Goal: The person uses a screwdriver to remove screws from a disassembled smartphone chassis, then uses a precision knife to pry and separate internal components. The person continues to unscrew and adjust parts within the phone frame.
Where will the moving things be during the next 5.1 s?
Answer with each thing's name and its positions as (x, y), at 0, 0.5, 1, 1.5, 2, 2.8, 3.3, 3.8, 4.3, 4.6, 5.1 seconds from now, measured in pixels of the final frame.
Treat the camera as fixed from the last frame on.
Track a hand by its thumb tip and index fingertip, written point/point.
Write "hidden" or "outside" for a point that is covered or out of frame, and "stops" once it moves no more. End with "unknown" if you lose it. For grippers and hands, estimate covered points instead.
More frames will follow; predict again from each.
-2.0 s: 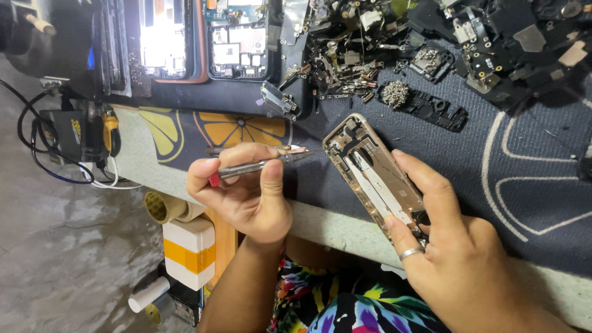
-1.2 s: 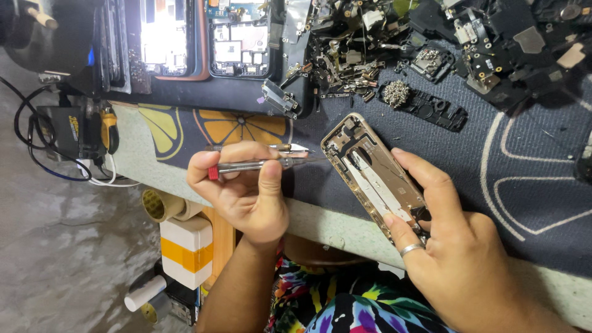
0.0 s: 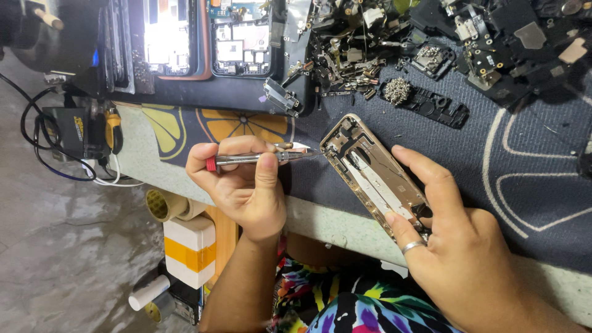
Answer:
red-capped precision screwdriver: (256, 158) (258, 162) (257, 158) (251, 161) (303, 150) (301, 200) (315, 124) (311, 133) (294, 151) (276, 144) (317, 19)
gold phone chassis with white adhesive strips: (376, 179) (377, 178) (375, 178) (376, 177) (388, 166) (372, 214) (400, 166) (396, 161) (400, 161) (396, 163) (395, 160)
left hand: (270, 154)/(219, 150) (272, 157)/(219, 154) (272, 154)/(219, 151) (263, 158)/(211, 153) (313, 162)/(330, 149) (322, 206)/(323, 198) (342, 147)/(335, 138) (333, 149)/(331, 145) (318, 151)/(314, 150) (318, 138)/(314, 134) (356, 46)/(365, 28)
right hand: (388, 217)/(402, 148) (389, 216)/(404, 148) (388, 216)/(402, 148) (389, 215)/(404, 148) (401, 209)/(420, 142) (387, 245)/(384, 175) (407, 206)/(425, 125) (408, 204)/(421, 128) (414, 200)/(428, 127) (405, 201)/(421, 129) (418, 200)/(424, 122)

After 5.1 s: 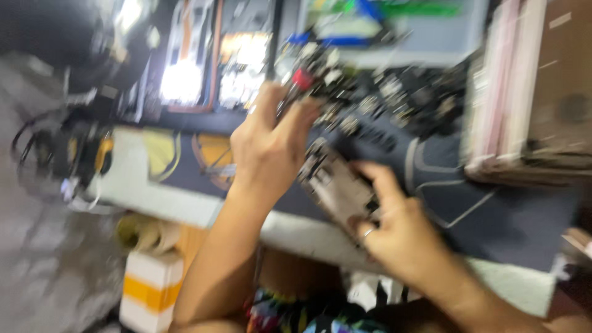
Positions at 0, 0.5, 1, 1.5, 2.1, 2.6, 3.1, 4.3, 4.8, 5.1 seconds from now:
red-capped precision screwdriver: (288, 98) (290, 96) (225, 175) (243, 191) (256, 195) (249, 193) (245, 190) (280, 205) (262, 191) (249, 184)
gold phone chassis with white adhesive strips: (339, 191) (342, 192) (341, 190) (334, 191) (342, 188) (341, 188) (335, 188) (325, 187) (334, 188) (339, 185)
left hand: (310, 115)/(314, 105) (314, 107)/(316, 100) (238, 178)/(202, 153) (251, 192)/(224, 180) (275, 189)/(231, 192) (270, 187)/(216, 186) (264, 187)/(206, 182) (291, 206)/(247, 212) (268, 193)/(221, 184) (266, 187)/(217, 158)
right hand: (355, 220)/(356, 166) (352, 215)/(355, 161) (352, 216)/(355, 165) (341, 234)/(351, 165) (351, 231)/(354, 159) (351, 230)/(357, 165) (350, 231)/(348, 171) (348, 230)/(339, 173) (350, 225)/(345, 167) (353, 225)/(352, 161)

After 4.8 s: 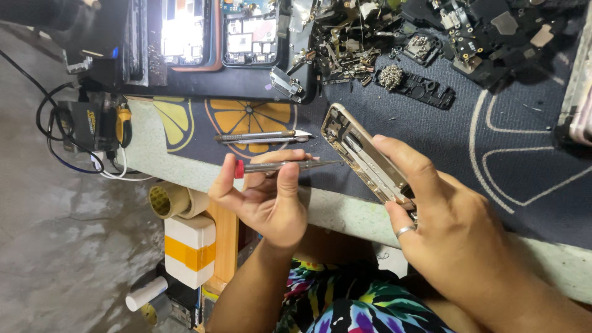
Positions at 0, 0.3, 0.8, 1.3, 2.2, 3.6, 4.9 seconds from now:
red-capped precision screwdriver: (282, 166) (267, 159) (328, 173) (339, 143) (308, 140) (327, 156) (330, 177)
gold phone chassis with white adhesive strips: (368, 162) (374, 157) (383, 156) (399, 146) (383, 147) (388, 147) (391, 170)
left hand: (290, 167)/(235, 159) (287, 162)/(227, 130) (323, 172)/(347, 146) (328, 148)/(347, 129) (316, 138)/(314, 124) (329, 154)/(344, 137) (324, 158)/(349, 138)
right hand: (387, 205)/(384, 137) (391, 205)/(393, 128) (403, 203)/(397, 125) (412, 193)/(408, 114) (394, 190)/(398, 114) (403, 182)/(399, 106) (401, 202)/(399, 121)

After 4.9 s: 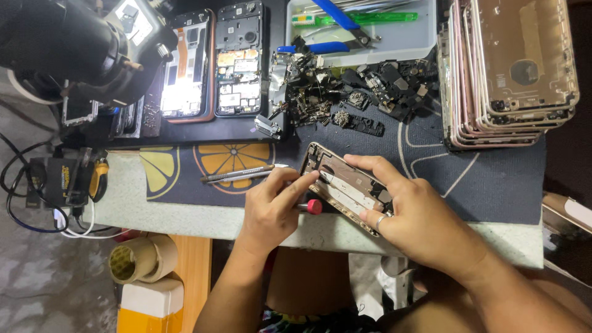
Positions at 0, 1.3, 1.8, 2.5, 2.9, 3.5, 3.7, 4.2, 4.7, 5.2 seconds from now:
red-capped precision screwdriver: (302, 206) (306, 198) (304, 197) (297, 194) (297, 197) (296, 197) (294, 199) (298, 197) (298, 199) (305, 194)
gold phone chassis with white adhesive strips: (346, 189) (347, 191) (340, 185) (332, 182) (334, 185) (337, 185) (336, 185) (337, 187) (339, 187) (342, 187)
left hand: (295, 194)/(313, 172) (302, 190)/(314, 179) (298, 183)/(311, 173) (288, 184)/(298, 169) (289, 186)/(298, 170) (283, 190)/(296, 171) (283, 192)/(296, 171) (286, 191)/(301, 171) (286, 187)/(303, 168) (297, 181)/(306, 165)
right hand: (357, 212)/(346, 155) (355, 217)/(349, 159) (348, 210)/(344, 153) (341, 207)/(334, 153) (343, 208)/(333, 157) (348, 210)/(333, 158) (350, 210)/(337, 162) stops

